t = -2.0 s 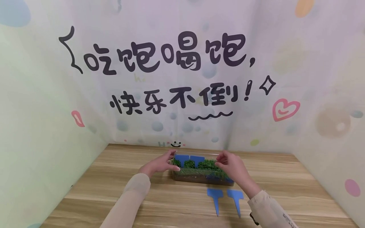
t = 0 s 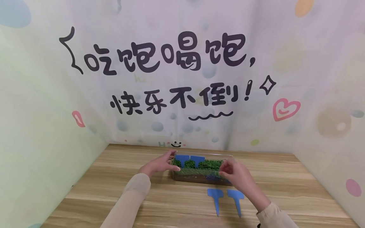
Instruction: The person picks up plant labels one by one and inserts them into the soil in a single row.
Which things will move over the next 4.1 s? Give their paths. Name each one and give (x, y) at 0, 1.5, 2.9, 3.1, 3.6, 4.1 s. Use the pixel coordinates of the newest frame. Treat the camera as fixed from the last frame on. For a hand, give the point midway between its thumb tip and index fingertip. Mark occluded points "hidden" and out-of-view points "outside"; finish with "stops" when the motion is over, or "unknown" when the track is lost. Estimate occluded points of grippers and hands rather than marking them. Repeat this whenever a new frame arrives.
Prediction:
right hand: (219, 172) (221, 180) (219, 185) (219, 186) (220, 189) (220, 191)

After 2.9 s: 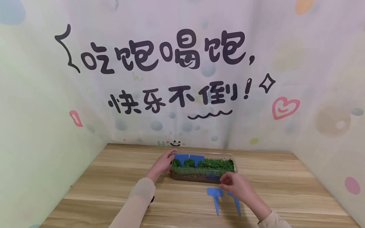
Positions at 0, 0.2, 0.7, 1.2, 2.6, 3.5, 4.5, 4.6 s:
right hand: (219, 184) (219, 185) (219, 188) (220, 190) (216, 200) stops

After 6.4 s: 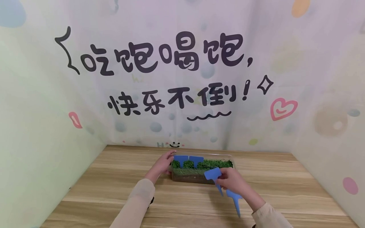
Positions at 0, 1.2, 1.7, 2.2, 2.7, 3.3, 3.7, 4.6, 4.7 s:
blue T-shaped plant label: (214, 176) (215, 163) (216, 159) (217, 156) (217, 153) (215, 150) (212, 152) (209, 156) (209, 156)
right hand: (215, 182) (215, 168) (216, 164) (217, 159) (217, 155) (215, 153) (213, 154) (210, 157) (210, 158)

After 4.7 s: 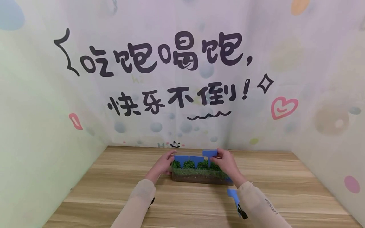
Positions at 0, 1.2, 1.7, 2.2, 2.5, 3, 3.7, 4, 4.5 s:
right hand: (210, 157) (212, 161) (213, 163) (214, 163) (213, 164) (213, 163) (216, 160) stops

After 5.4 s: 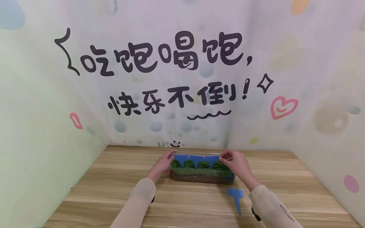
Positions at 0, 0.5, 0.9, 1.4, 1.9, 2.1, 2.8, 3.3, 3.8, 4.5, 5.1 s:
right hand: (220, 158) (222, 159) (225, 161) (227, 162) (228, 163) (229, 163) (231, 165) (232, 166) (234, 168) (235, 170) (237, 172)

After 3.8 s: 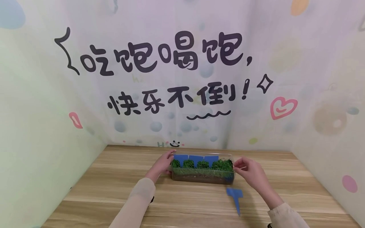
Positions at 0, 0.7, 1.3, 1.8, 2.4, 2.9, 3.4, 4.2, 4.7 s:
right hand: (233, 168) (234, 170) (236, 172) (238, 174) (238, 180) (237, 189) (237, 195) stops

